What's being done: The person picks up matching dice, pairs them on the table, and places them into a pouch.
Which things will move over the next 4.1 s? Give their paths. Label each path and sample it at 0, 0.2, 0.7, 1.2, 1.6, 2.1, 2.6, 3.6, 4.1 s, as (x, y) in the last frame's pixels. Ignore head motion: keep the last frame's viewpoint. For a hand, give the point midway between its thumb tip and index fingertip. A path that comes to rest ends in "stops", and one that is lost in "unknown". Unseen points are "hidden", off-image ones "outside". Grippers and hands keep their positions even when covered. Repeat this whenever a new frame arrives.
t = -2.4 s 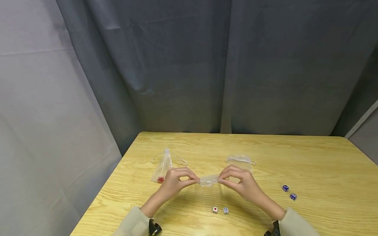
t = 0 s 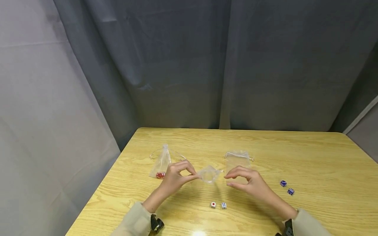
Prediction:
white die: (224, 205) (224, 205) (224, 205) (224, 203) (225, 193) (220, 178) (216, 175) (204, 176) (199, 176)
right hand: (231, 179) (228, 189) (226, 205) (227, 202) (229, 192) (225, 177) (221, 174) (224, 176) (227, 179)

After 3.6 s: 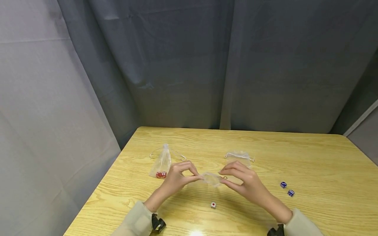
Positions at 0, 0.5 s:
sheer white drawstring pouch: (211, 179) (205, 175)

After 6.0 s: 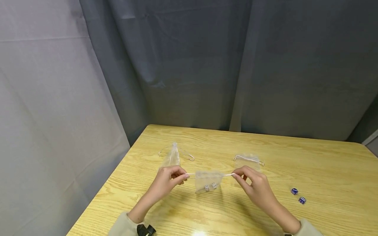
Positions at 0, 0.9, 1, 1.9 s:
sheer white drawstring pouch: (209, 182) (209, 179) (209, 178) (205, 173)
left hand: (194, 175) (187, 167) (186, 166) (182, 158)
right hand: (236, 174) (245, 171) (246, 170) (245, 166)

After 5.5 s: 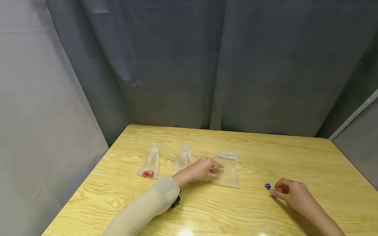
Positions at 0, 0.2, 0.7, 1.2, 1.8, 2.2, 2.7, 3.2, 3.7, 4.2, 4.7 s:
blue die: (274, 195) (274, 194) (274, 195) (271, 194) (269, 196) (252, 198) (231, 198) (222, 211) (219, 215) stops

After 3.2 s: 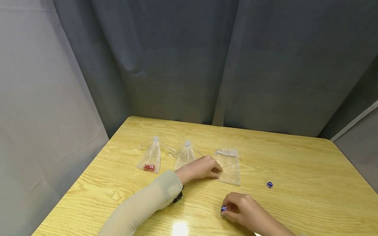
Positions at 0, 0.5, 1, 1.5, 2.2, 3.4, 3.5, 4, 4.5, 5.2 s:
blue die: (269, 185) (269, 185) (269, 185) (269, 185) (270, 185) (270, 192) (266, 194) (242, 205) (236, 211) (234, 214)
right hand: (226, 208) (223, 214) (226, 210) (255, 194) (273, 183) (271, 191) (267, 193) (243, 204) (237, 211) (235, 215)

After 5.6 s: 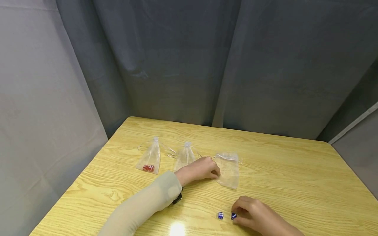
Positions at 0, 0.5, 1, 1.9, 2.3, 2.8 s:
left hand: (223, 176) (225, 174) (225, 171) (223, 178) (224, 174) (224, 168)
right hand: (235, 214) (243, 203) (246, 198) (247, 200) (248, 198) (250, 193)

